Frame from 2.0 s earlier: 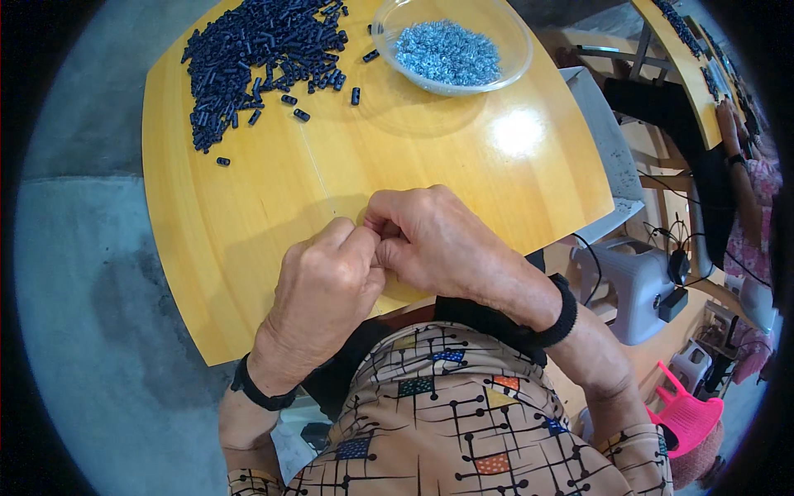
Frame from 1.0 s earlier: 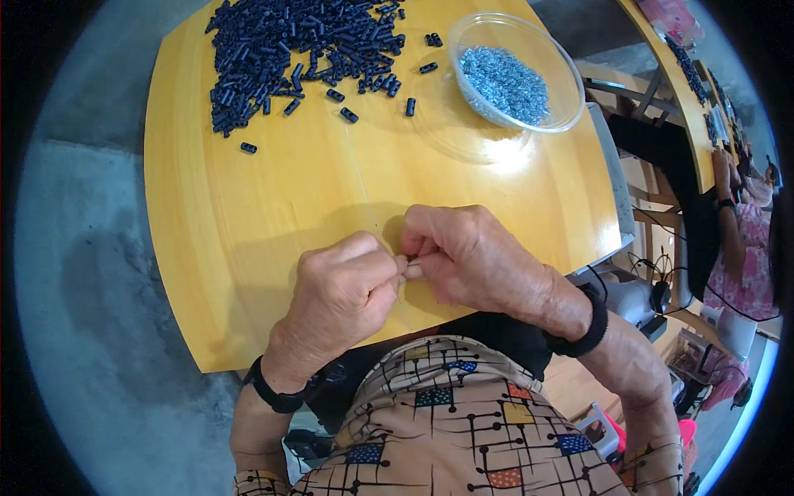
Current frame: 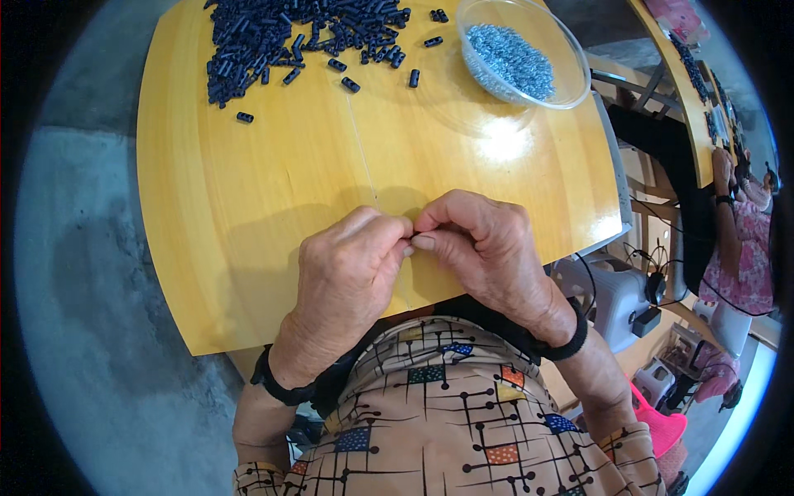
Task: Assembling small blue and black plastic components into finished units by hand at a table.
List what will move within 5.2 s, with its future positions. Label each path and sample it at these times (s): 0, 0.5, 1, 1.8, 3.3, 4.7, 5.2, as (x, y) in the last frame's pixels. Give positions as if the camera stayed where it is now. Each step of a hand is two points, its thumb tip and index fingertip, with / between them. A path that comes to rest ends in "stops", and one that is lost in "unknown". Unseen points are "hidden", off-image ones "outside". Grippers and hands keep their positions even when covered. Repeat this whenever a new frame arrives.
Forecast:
left hand: (404, 246)/(401, 233) (401, 252)/(401, 243) (402, 249)/(400, 244) (406, 253)/(400, 253) (301, 235)/(307, 221) (341, 97)/(351, 91) (346, 98)/(355, 91)
right hand: (424, 240)/(430, 231) (419, 254)/(426, 244) (407, 251)/(422, 240) (417, 259)/(425, 234) (587, 210)/(572, 200) (393, 78)/(387, 58) (400, 80)/(388, 62)

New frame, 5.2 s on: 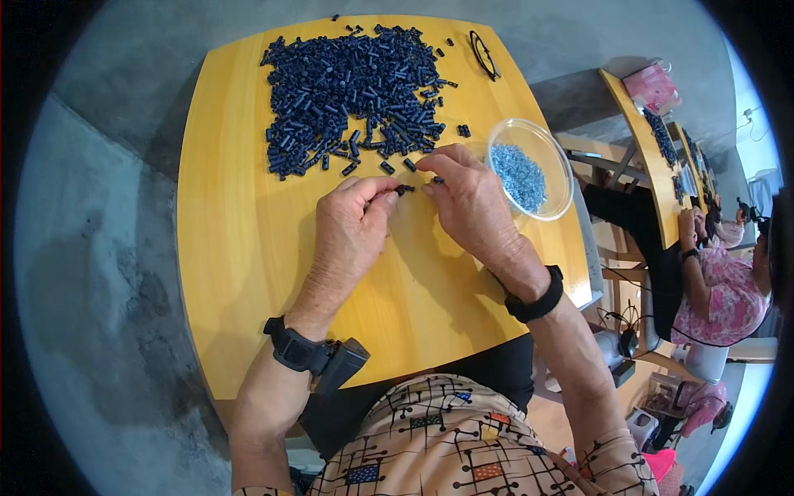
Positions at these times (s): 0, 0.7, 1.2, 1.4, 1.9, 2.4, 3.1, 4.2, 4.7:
black plastic connector: hidden hidden (427, 220) (438, 214) (450, 217) (451, 218) (454, 220) hidden hidden
left hand: (389, 194)/(395, 188) (387, 202)/(391, 192) (423, 226)/(424, 210) (433, 222)/(433, 208) (438, 222)/(441, 216) (439, 224)/(442, 218) (440, 226)/(443, 220) (461, 263)/(462, 254) (455, 255)/(455, 252)
right hand: (434, 186)/(426, 170) (424, 211)/(426, 199) (537, 183)/(538, 176) (530, 182)/(532, 172) (527, 189)/(528, 181) (493, 164)/(502, 166) (521, 170)/(518, 167) (484, 259)/(474, 275) (476, 270)/(479, 259)

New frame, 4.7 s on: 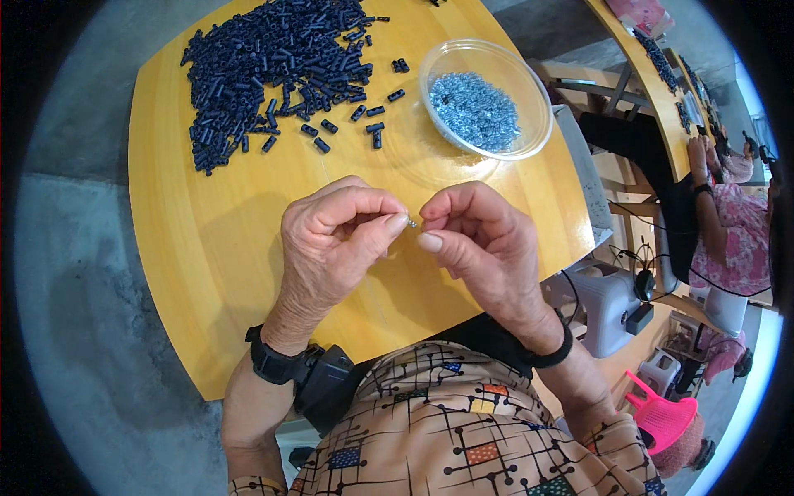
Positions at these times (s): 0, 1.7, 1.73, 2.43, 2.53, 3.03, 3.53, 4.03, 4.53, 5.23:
black plastic connector: hidden (418, 229) (418, 229) (420, 237) (420, 240) (423, 244) (427, 248) (414, 241) (347, 175) (401, 209)
black plastic connector: (368, 201) (368, 201) (368, 201) (368, 201) (368, 201) (368, 201) (368, 201) (368, 201) (368, 201) (438, 221)
left hand: (396, 219)/(395, 215) (415, 234)/(407, 219) (416, 235)/(408, 219) (421, 247)/(406, 229) (420, 247)/(406, 229) (428, 257)/(407, 233) (427, 265)/(409, 242) (421, 249)/(406, 231) (345, 183)/(338, 169) (391, 215)/(392, 200)
right hand: (422, 235)/(428, 220) (432, 228)/(428, 219) (432, 228)/(428, 219) (428, 243)/(431, 230) (430, 246)/(431, 228) (443, 235)/(430, 229) (438, 241)/(429, 233) (429, 232)/(423, 225) (393, 225)/(389, 200) (442, 212)/(439, 207)

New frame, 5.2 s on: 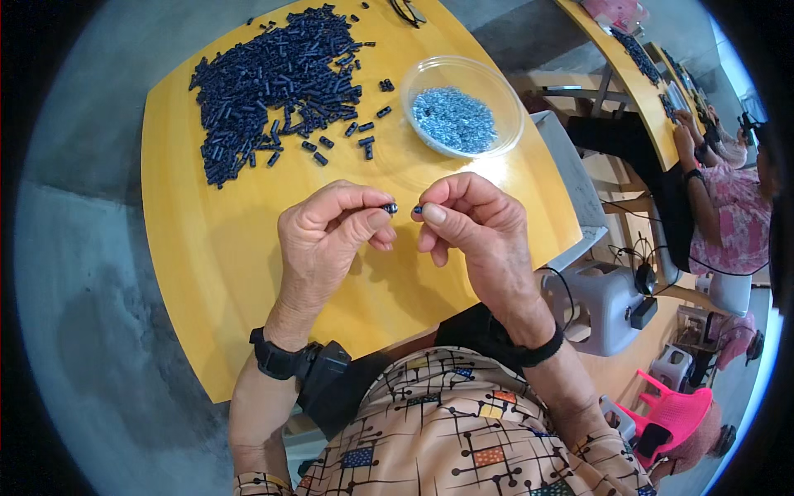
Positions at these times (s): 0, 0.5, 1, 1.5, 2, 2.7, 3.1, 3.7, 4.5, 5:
black plastic connector: (390, 208) (403, 226) (403, 226) (401, 230) (407, 234) (395, 234) (400, 236) (402, 238) (409, 249) (413, 260)
black plastic connector: (418, 211) (418, 223) (416, 222) (413, 225) hidden hidden hidden hidden (427, 242) (431, 254)
left hand: (381, 213)/(381, 201) (398, 231)/(398, 218) (398, 230)/(396, 215) (397, 232)/(394, 220) (401, 240)/(393, 226) (409, 243)/(398, 220) (407, 246)/(399, 228) (407, 249)/(401, 233) (416, 259)/(408, 240) (421, 269)/(410, 249)
right hand: (425, 207)/(422, 204) (427, 222)/(420, 212) (424, 224)/(421, 215) (421, 236)/(424, 225) (421, 233)/(418, 227) (417, 233)/(416, 225) (418, 234)/(418, 227) (418, 231)/(413, 230) (430, 239)/(415, 232) (432, 250)/(414, 240)

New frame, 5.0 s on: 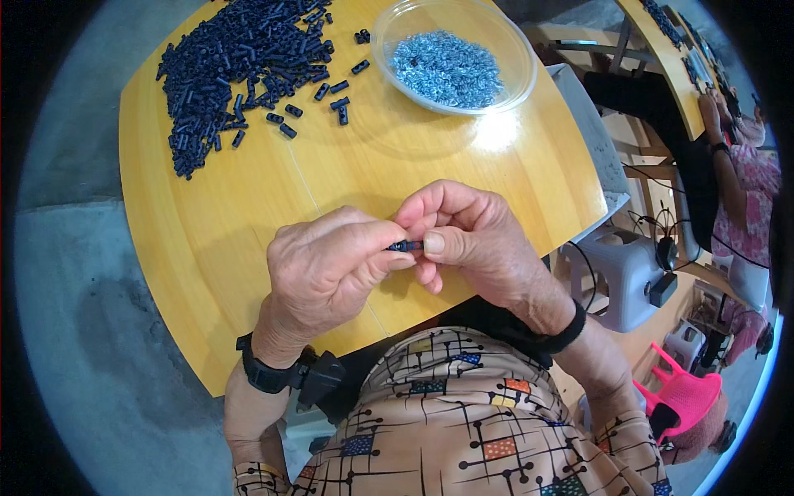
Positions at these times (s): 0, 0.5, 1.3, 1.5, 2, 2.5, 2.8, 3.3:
black plastic connector: (399, 247) (403, 253) (412, 278) (413, 277) (411, 253) hidden hidden hidden
black plastic connector: (417, 246) (419, 253) (424, 277) hidden hidden hidden hidden hidden
left hand: (410, 258)/(396, 233) (416, 264)/(399, 243) (422, 295)/(401, 264) (421, 296)/(406, 263) (409, 258)/(413, 233) (396, 267)/(397, 254) (393, 270)/(383, 259) (396, 266)/(385, 255)
right hand: (422, 234)/(402, 221) (417, 242)/(399, 222) (419, 269)/(403, 250) (420, 269)/(403, 253) (421, 246)/(405, 226) (400, 259)/(394, 249) (389, 270)/(392, 257) (404, 270)/(399, 251)

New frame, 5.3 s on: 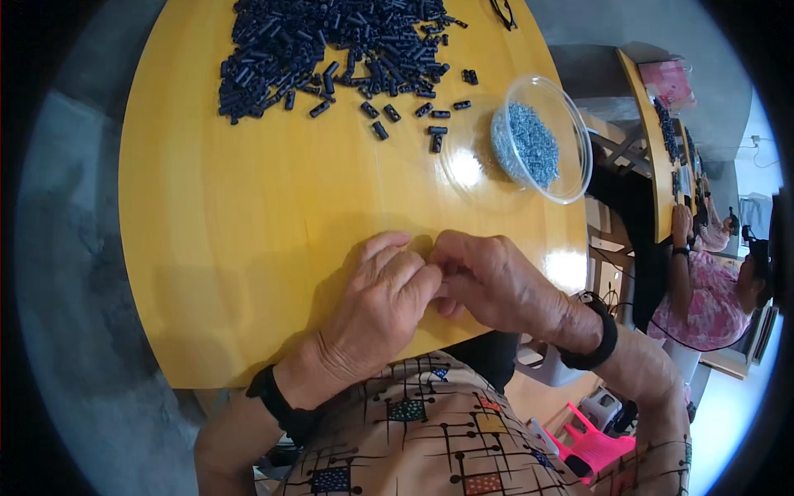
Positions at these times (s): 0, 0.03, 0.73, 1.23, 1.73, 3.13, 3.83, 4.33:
black plastic connector: (380, 130) (380, 130) (380, 130) (380, 130) (380, 130) (365, 132) (393, 187) hidden
left hand: (430, 297)/(432, 287) (430, 296)/(433, 286) (415, 284)/(423, 281) (417, 284)/(424, 277) (425, 284)/(432, 276) (355, 142)/(369, 123) (388, 185)/(395, 176) (398, 185)/(398, 176)
right hand: (438, 296)/(447, 278) (438, 298)/(446, 279) (424, 294)/(433, 278) (423, 293)/(426, 276) (459, 293)/(440, 285) (601, 274)/(608, 255) (481, 262)/(478, 233) (541, 168)/(546, 155)

